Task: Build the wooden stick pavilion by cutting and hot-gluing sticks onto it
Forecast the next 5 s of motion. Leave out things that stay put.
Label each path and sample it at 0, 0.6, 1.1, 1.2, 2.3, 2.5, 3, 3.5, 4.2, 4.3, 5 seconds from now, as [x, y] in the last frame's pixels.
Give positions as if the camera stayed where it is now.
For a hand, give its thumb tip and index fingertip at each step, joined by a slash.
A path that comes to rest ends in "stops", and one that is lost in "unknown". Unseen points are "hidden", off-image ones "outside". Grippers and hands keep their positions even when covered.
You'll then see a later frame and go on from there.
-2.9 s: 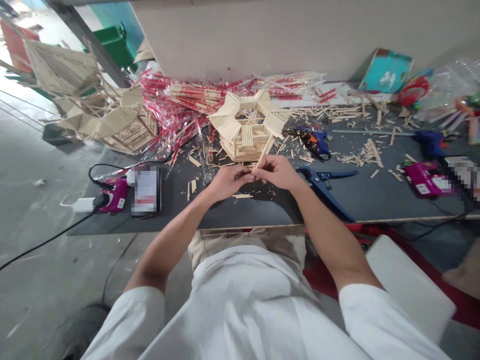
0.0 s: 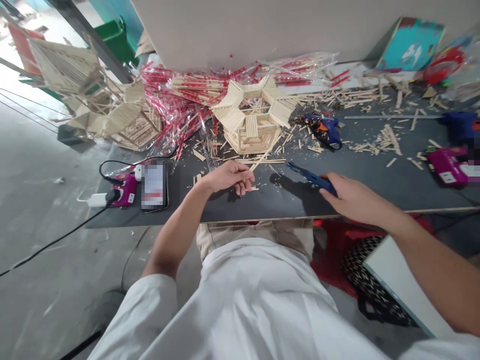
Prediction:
blue cutting pliers: [313, 179] [273, 175] [270, 175] [269, 175] [270, 174] [265, 173] [317, 165] [340, 167] [337, 167] [341, 168] [342, 174]
thin wooden stick: [264, 157] [265, 156] [263, 156] [263, 156] [265, 156] [272, 159] [290, 168] stops
left hand: [258, 175]/[252, 183] [258, 176]/[252, 184] [257, 175]/[250, 184] [258, 175]/[250, 184] [260, 177]/[251, 184] [260, 176]/[251, 185] [249, 176]/[250, 178] [251, 175]/[246, 181] [253, 167]/[252, 168] stops
right hand: [321, 189]/[318, 183] [274, 185]/[282, 189] [266, 183]/[279, 193] [266, 181]/[279, 193] [267, 180]/[279, 193] [265, 179]/[277, 188] [313, 172]/[316, 172] [338, 177]/[359, 162] [328, 169]/[340, 158] [314, 163]/[322, 155] [285, 168]/[290, 178]

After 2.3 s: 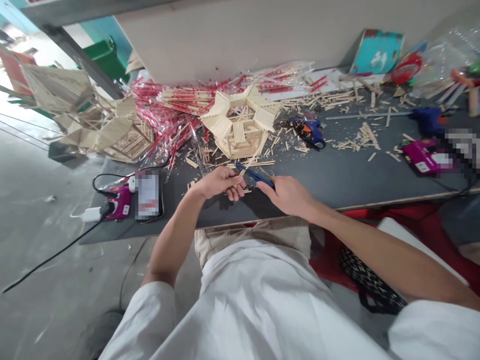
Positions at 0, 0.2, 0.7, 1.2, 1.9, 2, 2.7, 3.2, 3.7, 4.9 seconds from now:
blue cutting pliers: [259, 176] [255, 175] [302, 164] [324, 165] [321, 165] [323, 165] [325, 171] stops
thin wooden stick: [253, 159] [260, 162] [278, 169] [278, 169] [278, 169] [278, 169] [276, 167] [244, 160] [241, 168] [241, 163]
left hand: [250, 179]/[243, 187] [250, 179]/[243, 187] [241, 179]/[242, 181] [242, 179]/[238, 184] [243, 170]/[243, 171] [243, 169]/[242, 171] [245, 169]/[242, 174] [245, 174]/[245, 175] [243, 174]/[241, 175] [242, 166]/[236, 163]
right hand: [257, 182]/[270, 193] [256, 181]/[268, 189] [299, 171]/[303, 171] [324, 174]/[341, 159] [313, 168]/[324, 156] [300, 163]/[307, 155] [274, 170]/[279, 178] [244, 167]/[247, 171] [240, 171]/[243, 173] [244, 164]/[243, 160]

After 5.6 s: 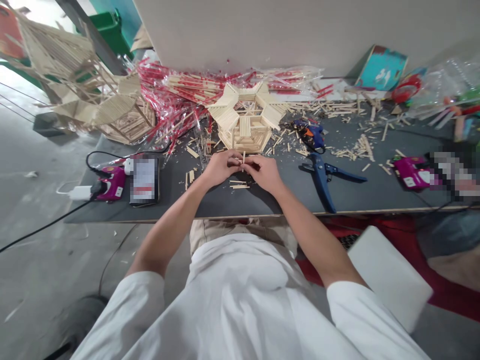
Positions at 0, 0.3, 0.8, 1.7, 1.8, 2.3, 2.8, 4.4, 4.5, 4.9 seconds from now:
blue cutting pliers: [323, 174] [323, 174] [323, 174] [323, 174] [323, 174] [323, 174] [323, 174] [323, 181] [322, 181] [276, 174]
thin wooden stick: [244, 160] [246, 160] [245, 161] [248, 159] [248, 159] [254, 157] [252, 156] stops
left hand: [241, 168]/[242, 161] [242, 167]/[243, 161] [243, 170]/[243, 161] [245, 167]/[245, 166] [246, 167]/[246, 167] [252, 164]/[249, 172] [254, 169]/[250, 175] stops
right hand: [242, 165]/[241, 166] [244, 165]/[243, 167] [243, 167]/[245, 170] [245, 163]/[246, 166] [245, 162]/[246, 166] [252, 156]/[256, 163] [244, 162]/[250, 166] [327, 190]/[334, 176] [326, 190]/[328, 180] [279, 185]/[287, 190]

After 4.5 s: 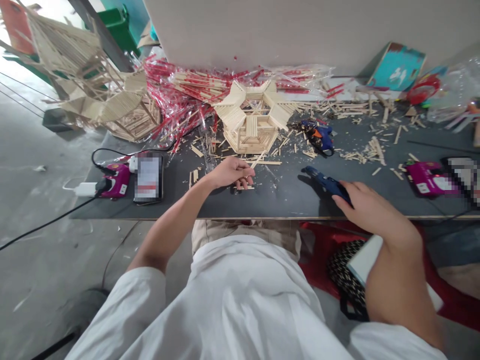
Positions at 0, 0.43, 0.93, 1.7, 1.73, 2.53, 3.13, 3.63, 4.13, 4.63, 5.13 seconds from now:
blue cutting pliers: [329, 185] [283, 176] [272, 173] [270, 174] [269, 174] [266, 172] [309, 164] [327, 168] stops
long wooden stick: [263, 162] [263, 162] [263, 162] [263, 162] [263, 162] [263, 162] [263, 162] [263, 162] [249, 160] [244, 160] [242, 157]
left hand: [257, 172]/[253, 178] [256, 171]/[252, 178] [256, 173]/[249, 181] [256, 174]/[248, 182] [256, 173]/[248, 181] [257, 173]/[250, 180] [245, 171]/[244, 174] [247, 172]/[249, 176] [233, 162]/[231, 166] [228, 151]/[226, 155] [200, 122]/[207, 127]
right hand: [334, 195]/[336, 184] [285, 188]/[293, 193] [272, 183]/[283, 189] [267, 182]/[282, 194] [266, 182]/[282, 194] [268, 181]/[278, 188] [305, 176]/[319, 171] [320, 176]/[342, 164] [255, 163]/[254, 162] [259, 163]/[257, 165] [258, 160]/[258, 162]

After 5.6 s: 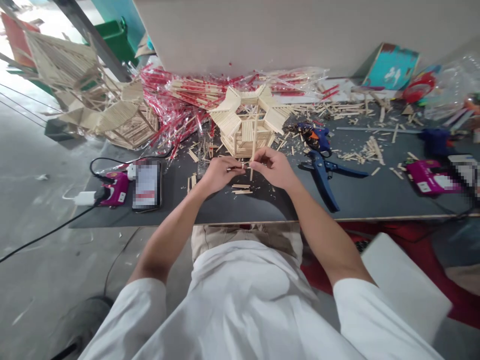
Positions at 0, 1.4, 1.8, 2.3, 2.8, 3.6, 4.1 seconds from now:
blue cutting pliers: [325, 174] [325, 174] [325, 174] [325, 174] [323, 174] [317, 179] [279, 195]
long wooden stick: [253, 148] [248, 151] [248, 149] [259, 137] [269, 151] [265, 160] [268, 159]
left hand: [244, 170]/[244, 171] [246, 176]/[240, 180] [246, 176]/[241, 178] [250, 173]/[250, 179] [253, 183]/[250, 190] [255, 189]/[252, 194] [256, 192]/[252, 196]
right hand: [249, 164]/[253, 164] [242, 173]/[244, 174] [243, 172]/[246, 173] [253, 172]/[254, 170] [318, 191]/[338, 166] [321, 194]/[320, 196] [285, 207]/[284, 207]

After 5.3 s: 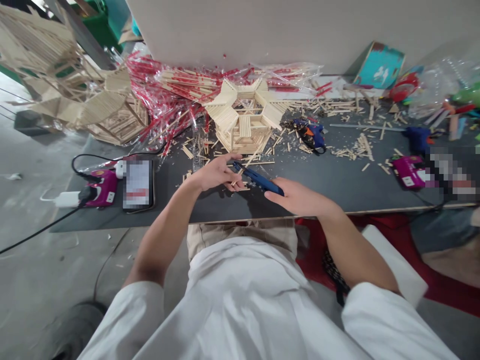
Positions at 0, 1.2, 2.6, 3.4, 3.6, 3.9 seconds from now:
long wooden stick: [257, 154] [267, 158] [271, 148] stops
left hand: [245, 178]/[242, 158] [253, 185]/[251, 167] [253, 174]/[254, 153] [254, 175]/[254, 155] [253, 175]/[255, 153] [254, 176]/[257, 151]
right hand: [264, 192]/[271, 197] [266, 193]/[275, 205] [267, 183]/[274, 198] [267, 185]/[275, 202] stops

